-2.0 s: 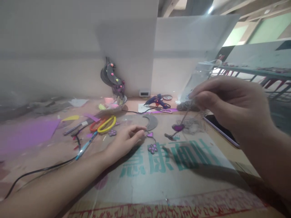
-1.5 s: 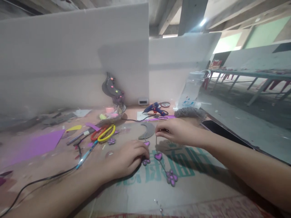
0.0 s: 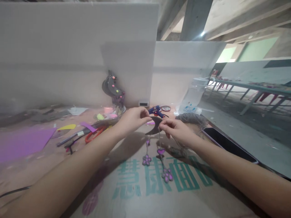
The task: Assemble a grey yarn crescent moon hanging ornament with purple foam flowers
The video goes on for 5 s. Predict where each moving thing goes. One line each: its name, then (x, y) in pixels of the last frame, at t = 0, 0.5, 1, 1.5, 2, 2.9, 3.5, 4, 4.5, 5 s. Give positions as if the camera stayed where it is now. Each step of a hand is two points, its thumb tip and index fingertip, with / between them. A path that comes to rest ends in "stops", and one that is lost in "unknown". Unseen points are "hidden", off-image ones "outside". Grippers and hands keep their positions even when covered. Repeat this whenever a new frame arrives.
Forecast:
grey yarn crescent moon: (156, 124) (172, 108) (171, 106) (172, 109) (171, 112) (169, 107) (165, 111) (167, 109) (167, 108) (164, 104)
yarn strand with purple heart and flower: (163, 160) (170, 132) (169, 139) (175, 149) (173, 155) (167, 138) (163, 140) (166, 138) (164, 137) (161, 135)
left hand: (151, 118)/(148, 119) (170, 121)/(172, 125) (170, 122)/(171, 119) (177, 127)/(174, 125) (177, 126)/(168, 132) (170, 118)/(168, 119) (167, 120)/(163, 123) (171, 122)/(170, 121) (170, 120)/(163, 125) (163, 116)/(159, 120)
right hand: (159, 125)/(160, 130) (173, 113)/(172, 119) (180, 117)/(176, 118) (179, 120)/(178, 120) (180, 119)/(179, 120) (181, 116)/(183, 119) (172, 116)/(172, 119) (171, 118)/(175, 125) (170, 118)/(178, 126) (171, 121)/(167, 120)

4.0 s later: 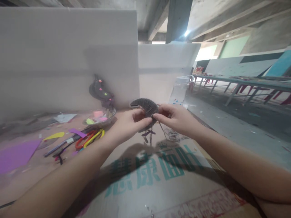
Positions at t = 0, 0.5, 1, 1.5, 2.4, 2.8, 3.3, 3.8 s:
grey yarn crescent moon: (149, 108) (149, 107) (146, 104) (149, 108) (144, 101) (145, 101) (148, 104) (148, 104)
yarn strand with purple heart and flower: (151, 134) (149, 134) (147, 131) (150, 137) (148, 129) (146, 129) (148, 132) (149, 135)
small thread snips: hidden hidden (156, 118) (157, 115) (161, 105) (160, 105) (158, 110) (158, 111)
left hand: (153, 119)/(154, 119) (153, 118)/(148, 122) (147, 114)/(145, 118) (149, 118)/(145, 123) (145, 111)/(144, 115) (146, 112)/(144, 117) (149, 115)/(148, 117) (150, 116)/(144, 122)
right hand: (154, 116)/(159, 121) (153, 116)/(161, 122) (158, 118)/(155, 118) (158, 123)/(153, 122) (166, 108)/(159, 98) (164, 108)/(160, 99) (159, 113)/(156, 104) (158, 114)/(156, 106)

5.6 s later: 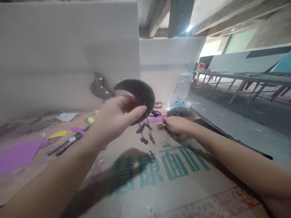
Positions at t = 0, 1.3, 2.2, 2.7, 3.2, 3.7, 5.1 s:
grey yarn crescent moon: (142, 92) (136, 127) (137, 130) (136, 132) stops
yarn strand with purple heart and flower: (150, 130) (146, 155) (143, 149) (141, 146) (144, 151) (144, 156) (145, 157)
small thread snips: (162, 125) (170, 119) stops
left hand: (145, 108)/(140, 109) (139, 132)/(134, 138) (136, 136)/(141, 131) (135, 136)/(139, 136) (136, 137)/(139, 136) (134, 136)/(139, 134) (137, 135)/(139, 134)
right hand: (165, 126)/(165, 126) (154, 154)/(153, 156) (149, 168)/(150, 164) (139, 171)/(136, 167) (149, 162)/(149, 159) (149, 175)/(146, 168) (142, 145)/(136, 143)

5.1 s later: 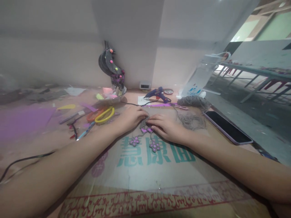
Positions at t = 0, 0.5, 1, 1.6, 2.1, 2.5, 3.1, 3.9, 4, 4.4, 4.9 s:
blue hot glue gun: (156, 93) (156, 93) (156, 93) (156, 92) (168, 84) (168, 108) (167, 114) stops
left hand: (145, 117)/(148, 117) (145, 117)/(144, 118) (141, 118)/(142, 121) (141, 120)/(140, 125) (141, 122)/(140, 126) (143, 122)/(143, 126) stops
right hand: (151, 127)/(145, 124) (153, 129)/(153, 127) (155, 133)/(149, 135) (161, 99)/(161, 94) (166, 96)/(165, 98) (168, 115)/(171, 119) (165, 119)/(174, 126) (164, 120)/(169, 124) (164, 121)/(168, 123) (164, 121)/(167, 122) (164, 121)/(166, 121)

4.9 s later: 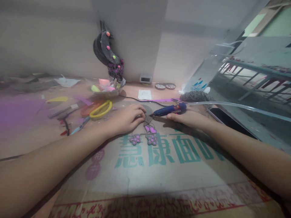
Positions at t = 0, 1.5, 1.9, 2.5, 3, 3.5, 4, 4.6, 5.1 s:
blue hot glue gun: (170, 110) (168, 109) (169, 109) (170, 110) (171, 111) (174, 109) (163, 81) (155, 87) (157, 87)
left hand: (144, 118)/(144, 122) (144, 118)/(143, 122) (144, 118)/(143, 122) (144, 118)/(143, 121) (144, 118)/(143, 121) (144, 118)/(143, 121) (144, 118)/(143, 122) (144, 115)/(143, 118) (147, 111)/(145, 113)
right hand: (166, 117)/(168, 118) (164, 115)/(166, 116) (165, 116)/(168, 117) (167, 116)/(170, 116) (167, 118)/(172, 118) (170, 115)/(178, 122) (160, 88)/(163, 90) (160, 96)/(162, 89) (158, 143)/(150, 131)

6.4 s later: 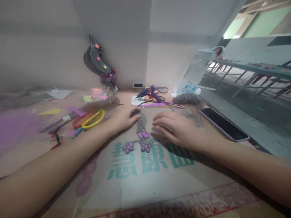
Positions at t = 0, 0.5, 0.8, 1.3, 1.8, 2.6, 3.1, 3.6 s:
grey yarn crescent moon: (142, 119) (151, 115) (154, 111) (154, 98) (145, 73) (141, 95) (141, 95) (146, 88)
yarn strand with purple heart and flower: (145, 141) (152, 150) (161, 146) (157, 142) (151, 121) (150, 137) (149, 136) (154, 134)
left hand: (141, 116)/(141, 111) (147, 111)/(147, 100) (149, 112)/(148, 110) (154, 113)/(154, 115) (145, 94)/(146, 98) (151, 113)/(151, 110) (151, 108)/(153, 109) (136, 91)/(139, 107)
right hand: (158, 129)/(153, 129) (157, 121)/(156, 127) (164, 115)/(164, 122) (164, 111)/(162, 115) (157, 91)/(155, 96) (155, 108)/(156, 114) (154, 108)/(155, 115) (157, 103)/(156, 111)

